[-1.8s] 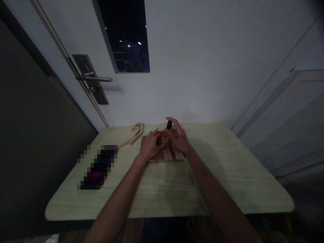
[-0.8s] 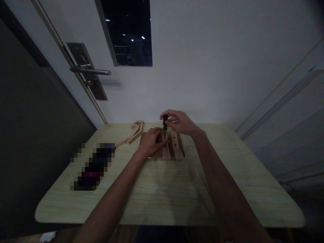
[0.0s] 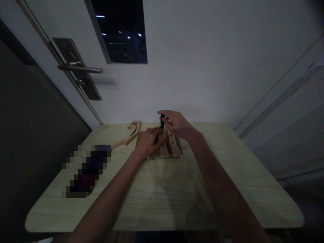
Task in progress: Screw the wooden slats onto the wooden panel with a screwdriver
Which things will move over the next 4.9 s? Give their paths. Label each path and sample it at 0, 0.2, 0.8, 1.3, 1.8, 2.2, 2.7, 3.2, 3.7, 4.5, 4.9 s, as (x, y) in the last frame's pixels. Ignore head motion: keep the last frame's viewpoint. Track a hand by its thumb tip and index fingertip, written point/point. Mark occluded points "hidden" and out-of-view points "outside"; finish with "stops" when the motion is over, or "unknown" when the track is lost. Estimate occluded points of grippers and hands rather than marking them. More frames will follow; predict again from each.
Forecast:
left hand: (165, 139)/(163, 133) (161, 142)/(163, 134) (160, 142)/(162, 135) (157, 143)/(161, 134) (160, 140)/(162, 135) stops
right hand: (163, 120)/(156, 115) (162, 122)/(155, 119) (160, 120)/(161, 120) (157, 120)/(156, 118) (155, 120)/(155, 122) (157, 122)/(153, 120) (155, 121)/(158, 118) (164, 121)/(156, 115) (155, 121)/(160, 119) (158, 121)/(162, 120) (161, 118)/(162, 119)

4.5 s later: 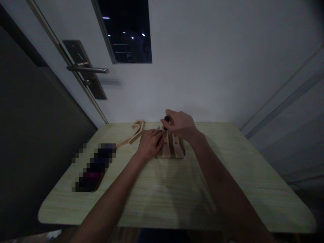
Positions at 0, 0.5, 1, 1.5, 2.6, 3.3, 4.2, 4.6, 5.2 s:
right hand: (163, 120)/(166, 119) (165, 117)/(166, 118) (159, 119)/(166, 122) (160, 118)/(162, 122) (170, 120)/(160, 118) (167, 124)/(161, 124) (161, 117)/(156, 114) (166, 119)/(157, 118) (163, 117)/(165, 119)

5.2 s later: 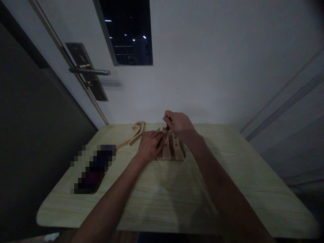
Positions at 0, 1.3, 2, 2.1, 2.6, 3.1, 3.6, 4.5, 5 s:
right hand: (163, 119)/(165, 121) (167, 122)/(164, 119) (165, 120)/(167, 123) (165, 122)/(165, 121) (166, 123)/(172, 124) (169, 123)/(165, 122) (169, 121)/(169, 120) (161, 122)/(163, 123) (169, 123)/(159, 117)

